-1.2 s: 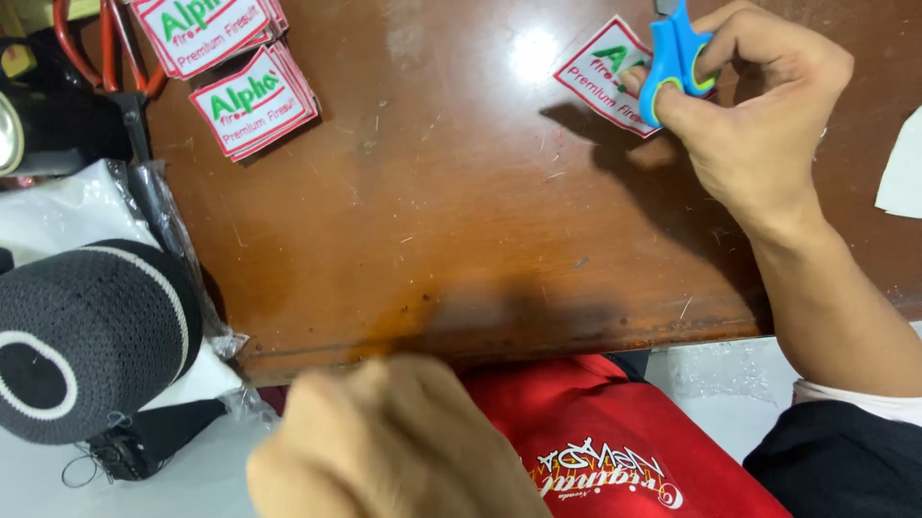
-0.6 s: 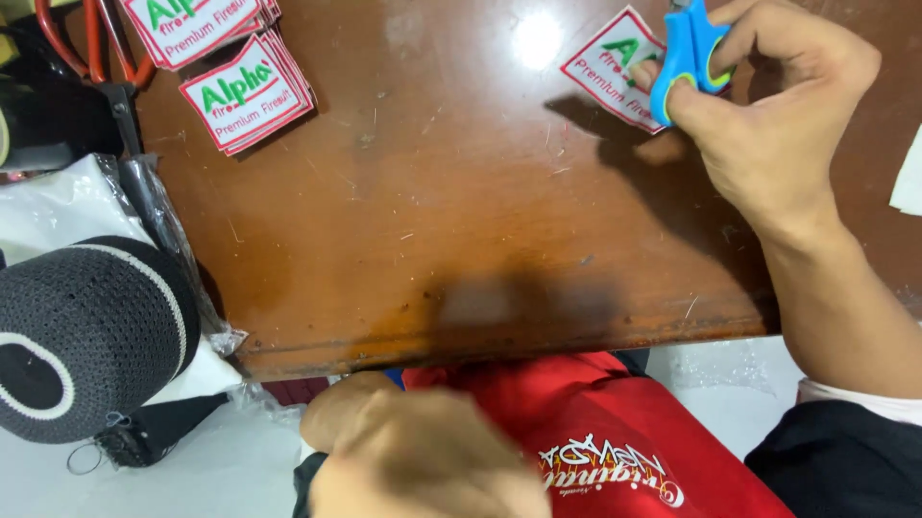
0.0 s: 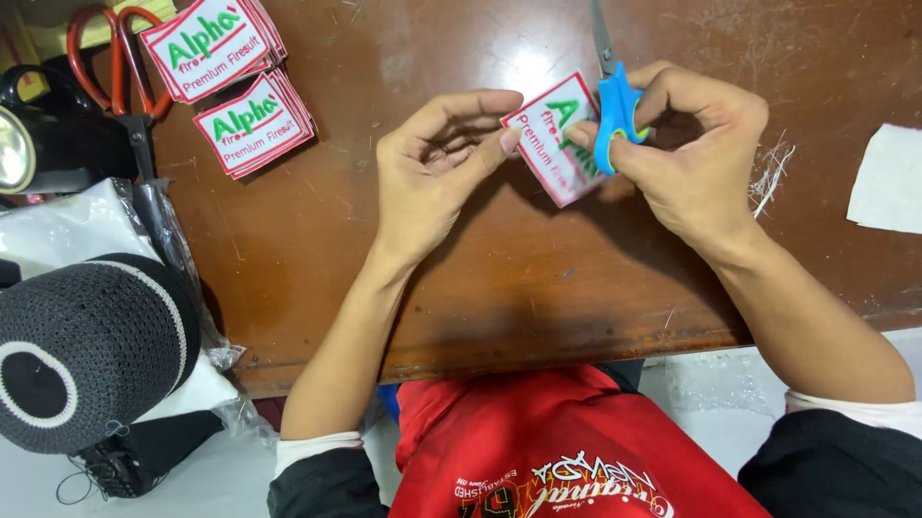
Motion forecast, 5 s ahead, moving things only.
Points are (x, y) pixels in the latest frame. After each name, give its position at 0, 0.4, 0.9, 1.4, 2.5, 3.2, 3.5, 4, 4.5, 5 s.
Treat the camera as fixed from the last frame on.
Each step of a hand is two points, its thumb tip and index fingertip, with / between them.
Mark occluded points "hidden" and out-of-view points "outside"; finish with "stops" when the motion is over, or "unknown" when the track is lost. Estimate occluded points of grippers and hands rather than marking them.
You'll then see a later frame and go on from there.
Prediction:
blue-handled scissors: (614, 81) (590, 101) (588, 106) (573, 119) (561, 154) (549, 165) (544, 163) (534, 157) (561, 126) (599, 106)
red-bordered white Alpha patch: (562, 140) (545, 183) (541, 166) (544, 174) (481, 148) (473, 142) (476, 142) (479, 146) (482, 153) (515, 167)
left hand: (515, 142)/(509, 105) (528, 160)/(525, 125) (538, 155)/(534, 135) (537, 153)/(534, 144) (480, 121)/(470, 77) (470, 119)/(459, 78) (468, 118)/(454, 77) (466, 117)/(452, 68) (476, 124)/(466, 82) (516, 155)/(525, 142)
right hand: (573, 131)/(642, 146) (571, 148)/(627, 159) (578, 150)/(622, 165) (582, 170)/(617, 168) (569, 217)/(579, 227) (564, 216)/(578, 238) (559, 212)/(576, 230) (544, 211)/(545, 215) (538, 196)/(574, 201) (558, 145)/(618, 164)

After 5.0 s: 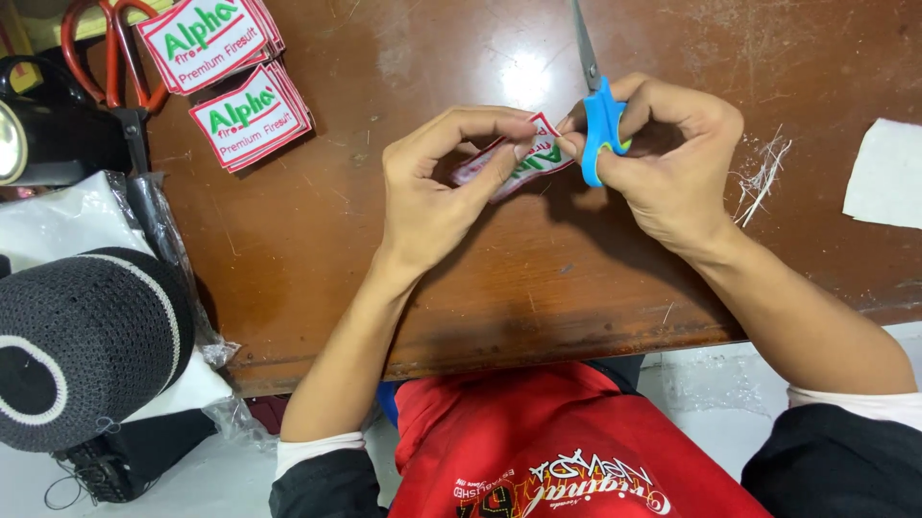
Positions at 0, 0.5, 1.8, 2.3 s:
blue-handled scissors: (599, 98) (592, 129) (588, 126) (602, 108)
left hand: (517, 146)/(526, 132) (541, 152)/(529, 138) (531, 154)/(530, 145) (512, 137)/(507, 129)
right hand: (558, 138)/(618, 156) (581, 158)/(615, 174) (580, 160)/(611, 171) (558, 177)/(614, 179)

